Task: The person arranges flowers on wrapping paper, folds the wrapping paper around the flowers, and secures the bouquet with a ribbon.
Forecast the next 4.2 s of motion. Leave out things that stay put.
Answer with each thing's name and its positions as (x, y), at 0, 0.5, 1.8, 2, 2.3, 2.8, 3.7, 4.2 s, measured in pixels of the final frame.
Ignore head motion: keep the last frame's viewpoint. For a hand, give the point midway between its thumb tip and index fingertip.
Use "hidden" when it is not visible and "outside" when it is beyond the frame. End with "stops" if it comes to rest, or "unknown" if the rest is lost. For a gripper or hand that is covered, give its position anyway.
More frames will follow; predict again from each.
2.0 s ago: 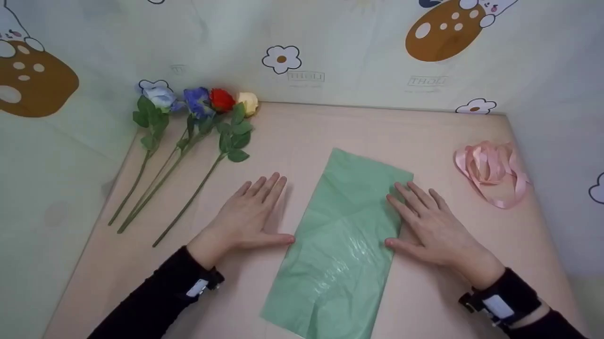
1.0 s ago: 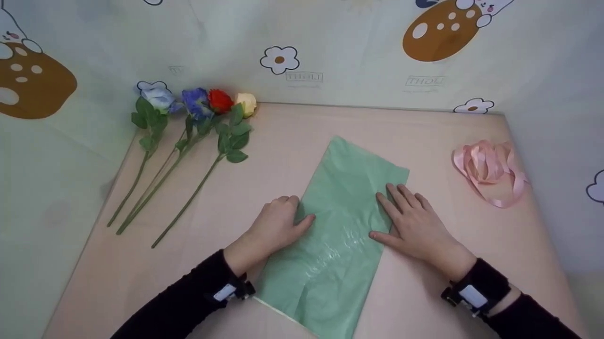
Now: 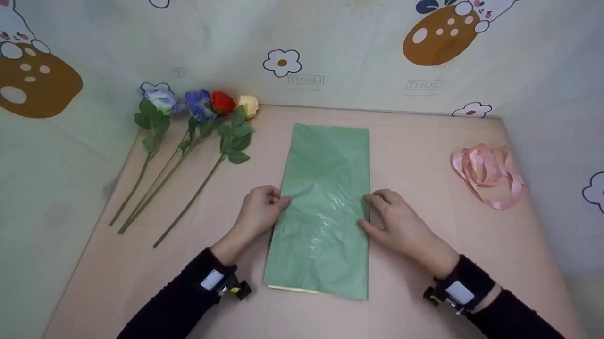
green and pale yellow wrapping paper: (324, 207) (321, 212) (323, 211) (321, 211) (317, 208) (335, 211) (346, 212) (352, 211)
left hand: (282, 204) (277, 216) (282, 207) (282, 210) (284, 199) (334, 185) (362, 205) (342, 213)
right hand: (359, 212) (359, 214) (359, 219) (359, 219) (359, 212) (357, 179) (383, 182) (412, 184)

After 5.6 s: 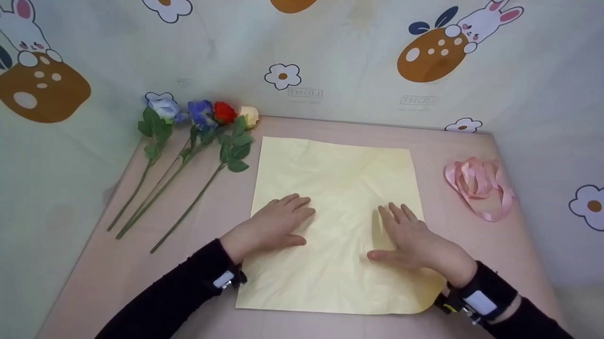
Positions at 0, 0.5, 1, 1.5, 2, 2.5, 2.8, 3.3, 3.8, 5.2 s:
green and pale yellow wrapping paper: (337, 221) (339, 222) (338, 223) (337, 222) (335, 225) (334, 229) (343, 232) (344, 232) (340, 233) (337, 237)
left hand: (307, 228) (308, 223) (305, 216) (299, 215) (293, 219) (289, 244) (289, 251) (291, 229) (282, 231) (280, 234)
right hand: (371, 230) (367, 213) (352, 217) (353, 218) (361, 217) (369, 214) (369, 217) (368, 229) unknown

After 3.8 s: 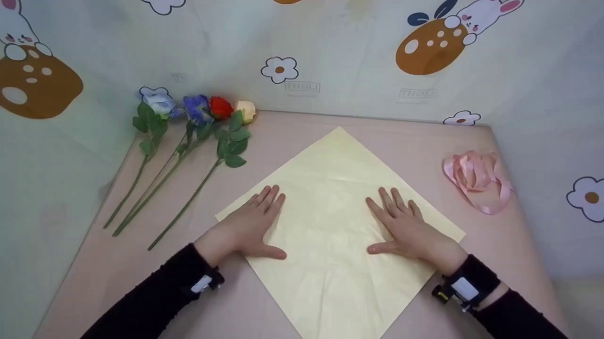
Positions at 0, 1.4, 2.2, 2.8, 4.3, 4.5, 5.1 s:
cream yellow rose: (213, 167) (213, 167) (213, 167) (213, 167) (246, 164) (268, 168) (321, 175)

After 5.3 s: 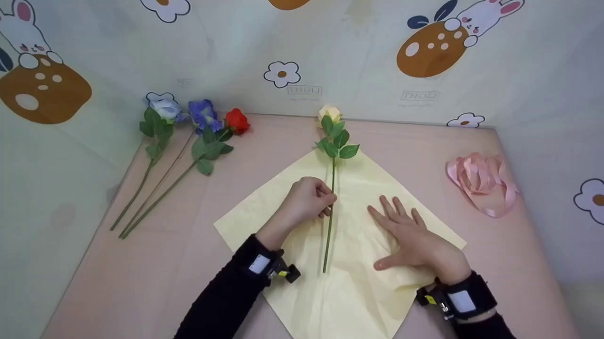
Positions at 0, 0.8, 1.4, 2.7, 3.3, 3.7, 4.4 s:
cream yellow rose: (333, 176) (343, 184) stops
left hand: (330, 202) (341, 210) (340, 210) (342, 212) (257, 178) (185, 180) (183, 188)

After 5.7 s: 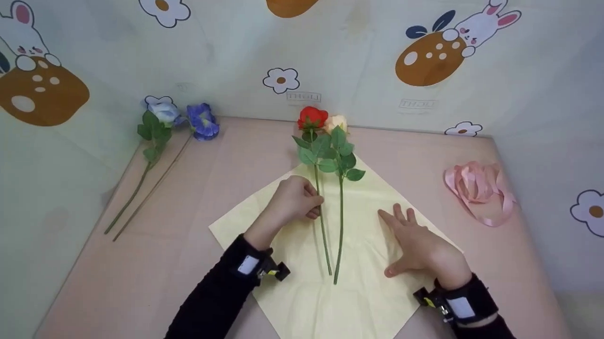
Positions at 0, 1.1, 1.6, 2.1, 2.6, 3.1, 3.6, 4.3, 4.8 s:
blue-purple iris: (172, 166) (172, 166) (172, 166) (172, 166) (172, 166) (172, 166) (172, 166) (183, 168) (208, 166)
left hand: (316, 204) (322, 214) (324, 208) (323, 215) (315, 201) (218, 177) (154, 182) (167, 192) (203, 185)

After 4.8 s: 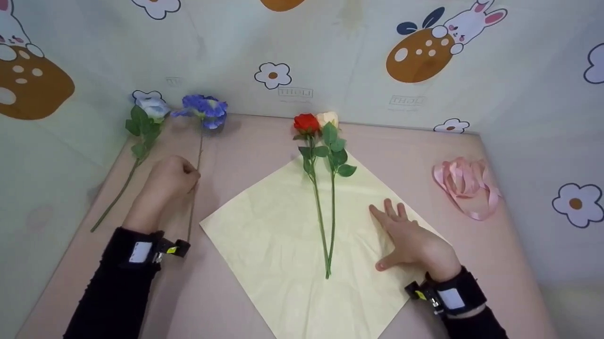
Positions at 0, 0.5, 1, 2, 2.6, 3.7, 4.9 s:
blue-purple iris: (199, 160) (252, 159) (328, 172) (352, 184) stops
left hand: (193, 181) (249, 178) (325, 192) (343, 197) (344, 207) (340, 208) (142, 172)

